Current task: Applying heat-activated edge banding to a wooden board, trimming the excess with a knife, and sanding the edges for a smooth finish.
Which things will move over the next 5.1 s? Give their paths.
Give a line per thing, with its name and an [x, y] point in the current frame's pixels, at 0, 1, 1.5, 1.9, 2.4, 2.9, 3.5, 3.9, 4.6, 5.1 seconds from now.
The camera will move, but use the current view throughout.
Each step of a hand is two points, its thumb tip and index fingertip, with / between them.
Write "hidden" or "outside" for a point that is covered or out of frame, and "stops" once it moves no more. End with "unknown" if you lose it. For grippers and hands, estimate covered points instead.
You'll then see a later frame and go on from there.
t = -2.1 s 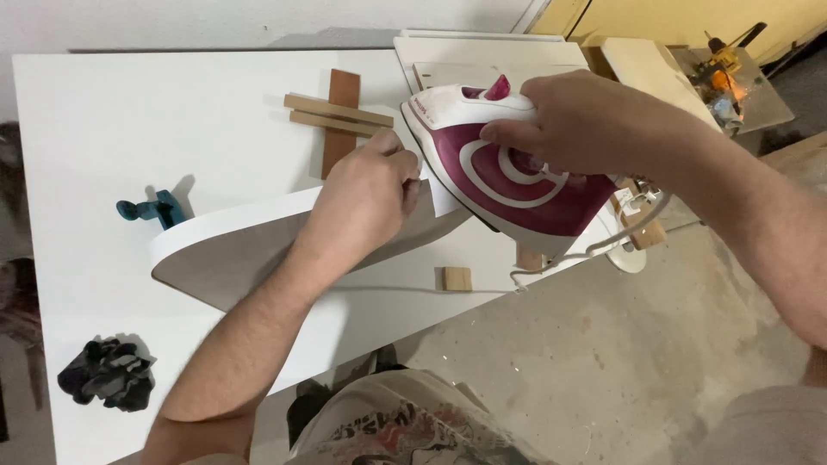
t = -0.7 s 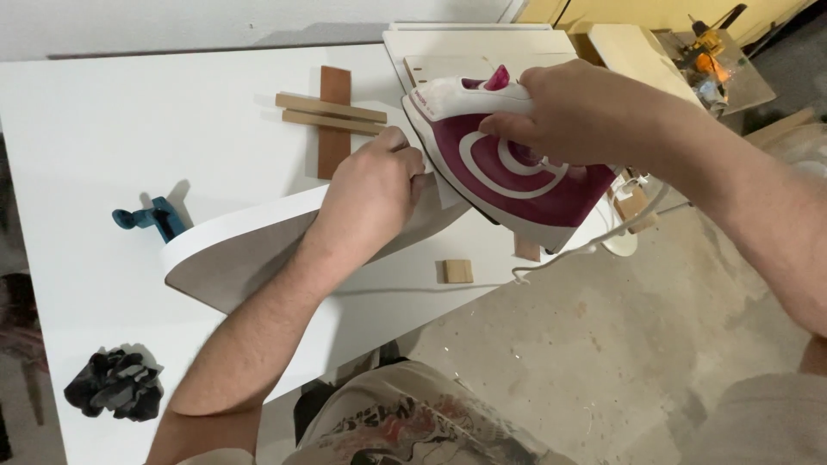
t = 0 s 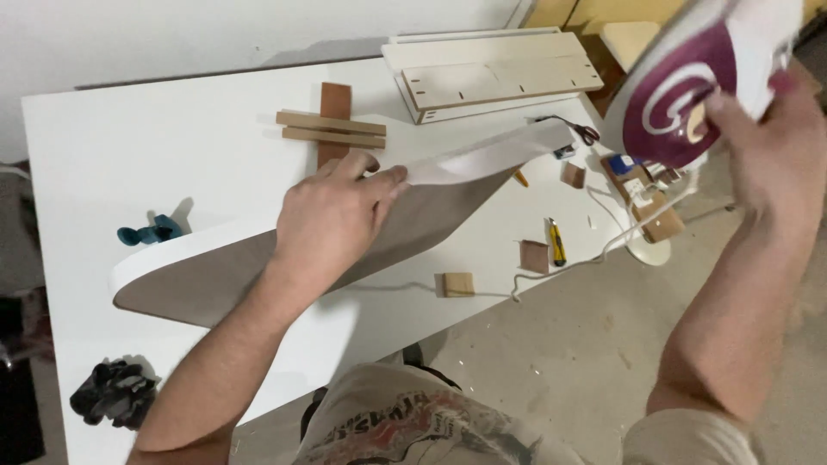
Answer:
purple and white clothes iron: [691, 90] [524, 213] [517, 210] stops
rounded gray-brown board with white edge banding: [342, 232] [425, 195] [392, 204] [389, 210] [354, 227] [352, 229] [354, 223] [373, 220] [406, 216] [396, 236]
folded white paper sheet: [485, 155] hidden hidden hidden [238, 213] stops
small light wooden block: [457, 284] [457, 284] [475, 282] [549, 126] [442, 165] [425, 170] [506, 155] [476, 286] stops
yellow and black utility knife: [556, 243] [556, 243] [556, 243] [556, 243] [556, 243] [556, 243] [556, 243] [556, 243] [569, 241] [523, 181]
left hand: [400, 188]/[398, 178] [404, 154]/[401, 148] [383, 191]/[395, 168] [375, 202]/[372, 186] [376, 196]/[374, 194] [375, 198]/[368, 201] [377, 194]/[373, 197] unknown
right hand: [713, 101]/[744, 71] [507, 239]/[522, 244] [485, 296]/[472, 267] [554, 164]/[527, 120] [450, 195]/[431, 151] [432, 204]/[414, 161] [509, 202]/[475, 143] [470, 292]/[479, 274] [562, 249]/[565, 257] [526, 186]/[525, 183]

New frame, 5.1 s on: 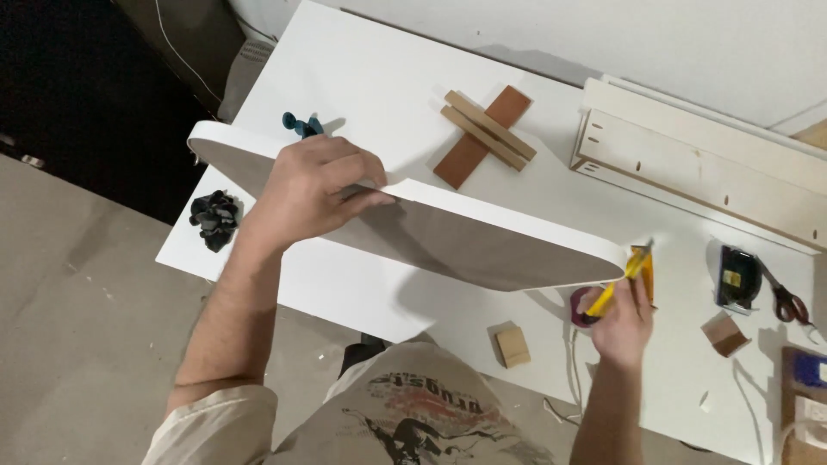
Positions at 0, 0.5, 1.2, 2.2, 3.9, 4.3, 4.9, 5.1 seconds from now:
rounded gray-brown board with white edge banding: [407, 226] [360, 229] [374, 219] [356, 215] [375, 196] [359, 184] [329, 182] [326, 183]
yellow and black utility knife: [620, 280] [541, 226] [394, 164] [366, 176] [456, 121] [410, 151] [338, 196] [342, 200]
left hand: [384, 199]/[383, 187] [344, 202]/[337, 194] [355, 224]/[354, 193] [341, 222]/[350, 198] [356, 199]/[368, 171] [351, 170]/[360, 154] [343, 166]/[350, 151] [345, 169]/[350, 152]
right hand: [625, 289]/[625, 286] [546, 236]/[541, 228] [395, 198]/[376, 189] [383, 211]/[370, 214] [459, 152]/[445, 147] unknown

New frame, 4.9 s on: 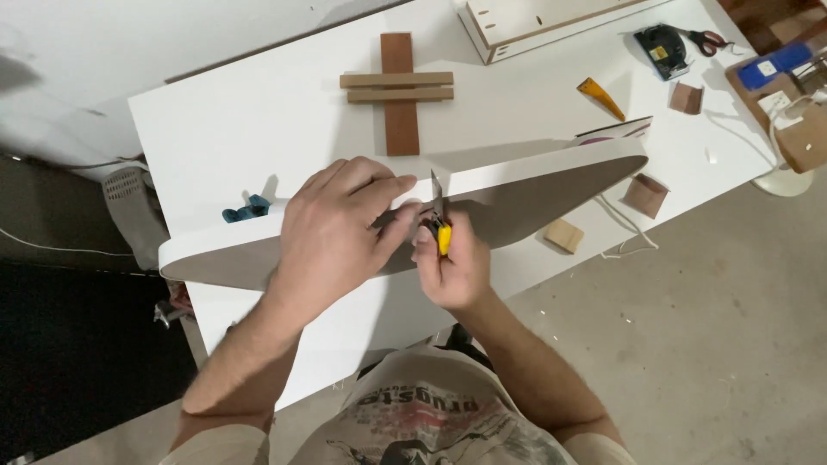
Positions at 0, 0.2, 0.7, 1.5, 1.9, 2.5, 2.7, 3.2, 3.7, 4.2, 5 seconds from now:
rounded gray-brown board with white edge banding: [413, 226] [411, 230] [409, 229] [404, 227] [409, 235] [443, 214] [468, 227] [482, 261] [472, 237] [439, 185] [389, 170]
yellow and black utility knife: [441, 230] [441, 230] [441, 228] [444, 228] [719, 183] [640, 168] [644, 220] [669, 270] [498, 190] [428, 202] [442, 229]
left hand: [414, 203]/[407, 184] [418, 204]/[409, 185] [412, 210]/[408, 188] [408, 210]/[404, 189] [409, 220]/[393, 183] [368, 216]/[354, 163] [353, 208]/[347, 161] [338, 228]/[330, 184] [407, 215]/[399, 197] [423, 214]/[418, 205] [426, 211]/[415, 203]
right hand: [424, 233]/[432, 229] [423, 232]/[434, 228] [426, 232]/[433, 225] [431, 239]/[435, 229] [676, 158]/[682, 168] [602, 197]/[614, 162] [606, 246]/[617, 226] [669, 288]/[643, 270] [497, 188]/[490, 196] [437, 211]/[420, 216] [450, 238]/[429, 225]

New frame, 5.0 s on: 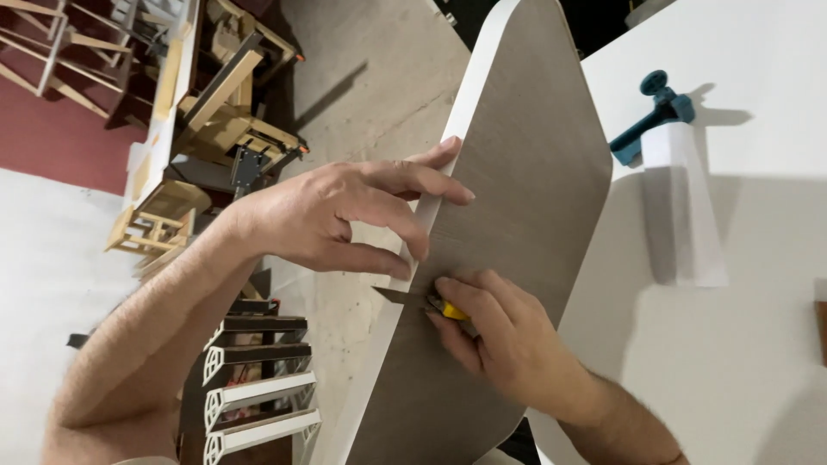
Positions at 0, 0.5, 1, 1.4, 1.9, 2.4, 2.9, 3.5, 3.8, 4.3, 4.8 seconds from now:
rounded gray-brown board with white edge banding: [485, 239] [503, 228] [509, 220] [508, 223] [504, 230] [467, 277] [475, 315] [495, 301] [512, 320] [437, 302] [411, 329]
yellow and black utility knife: [443, 307] [436, 315] [435, 318] [435, 314] [440, 306] [503, 323] outside outside outside outside [403, 438]
left hand: [407, 276]/[417, 264] [411, 281]/[419, 270] [412, 283]/[422, 274] [412, 285]/[425, 272] [416, 279]/[428, 270] [408, 279]/[426, 264] [477, 210]/[512, 206] [463, 207]/[519, 200] [434, 272]/[470, 259] [374, 307]/[468, 312] [450, 342]/[464, 375]
right hand: [436, 316]/[443, 290] [431, 323]/[439, 297] [434, 327]/[439, 298] [433, 325]/[438, 297] [439, 319]/[448, 301] [477, 337]/[490, 313] outside outside outside outside [380, 409]/[404, 431]

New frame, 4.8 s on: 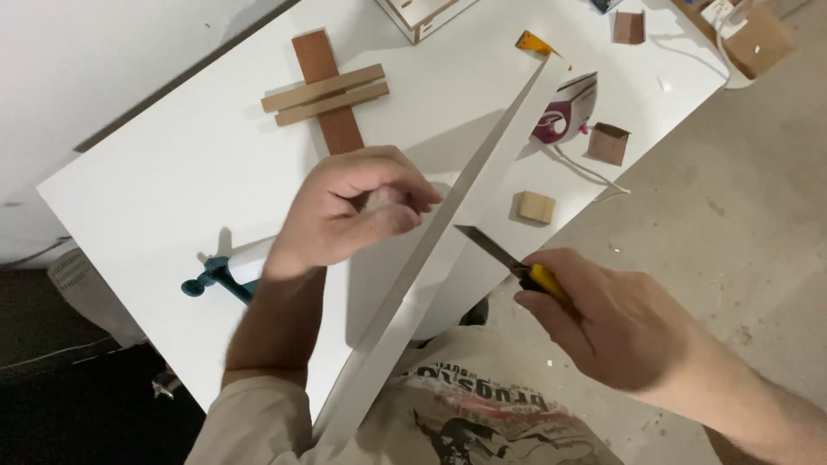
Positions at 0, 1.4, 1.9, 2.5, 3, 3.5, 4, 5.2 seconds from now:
yellow and black utility knife: [535, 276] [468, 279] [466, 279] [465, 279] [463, 280] [458, 281] [454, 278] [463, 280]
left hand: [422, 216]/[438, 200] [408, 250]/[407, 249] [408, 248]/[407, 245] [407, 249]/[407, 246] [406, 250]/[406, 248] [406, 248]/[404, 250] [404, 248]/[404, 248] [411, 252]/[413, 238]
right hand: [528, 303]/[534, 285] [461, 302]/[489, 307] [458, 305]/[484, 300] [459, 303]/[487, 301] [458, 303]/[491, 307] [457, 302]/[487, 312] [457, 299]/[488, 315] [464, 300]/[496, 316]

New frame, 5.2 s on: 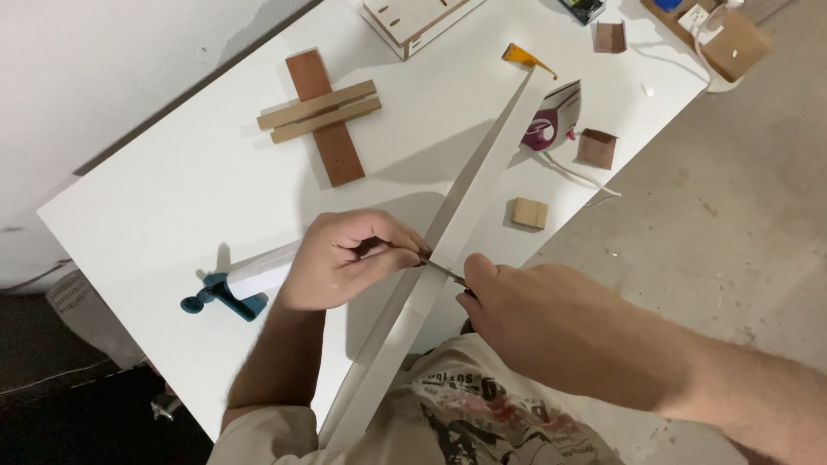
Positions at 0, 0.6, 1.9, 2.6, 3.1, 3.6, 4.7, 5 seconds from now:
rounded gray-brown board with white edge banding: [429, 265] [429, 267] [426, 266] [435, 267] [405, 256] [398, 298] [441, 314] [432, 309]
folded white paper sheet: [262, 271] [262, 271] [262, 271] [262, 271] [262, 271] [262, 271] [262, 271] [281, 287]
yellow and black utility knife: [465, 284] [556, 267] [585, 322] [623, 317] [670, 158] [616, 106] [644, 195] hidden
small white edge banding piece: hidden hidden [521, 308] [680, 272] [652, 140] hidden hidden hidden
left hand: [414, 258]/[415, 245] [435, 310]/[390, 292] [435, 318]/[424, 253] [419, 333]/[417, 274] [324, 369]/[339, 287] [344, 345]/[363, 368] [182, 454]/[184, 450] [271, 314]/[272, 291]
right hand: [466, 304]/[498, 319] [540, 284]/[539, 276] [541, 313]/[548, 321] [624, 280]/[627, 286] [655, 146]/[657, 147] [616, 109]/[616, 102] [481, 252]/[466, 265] [497, 266]/[474, 272]

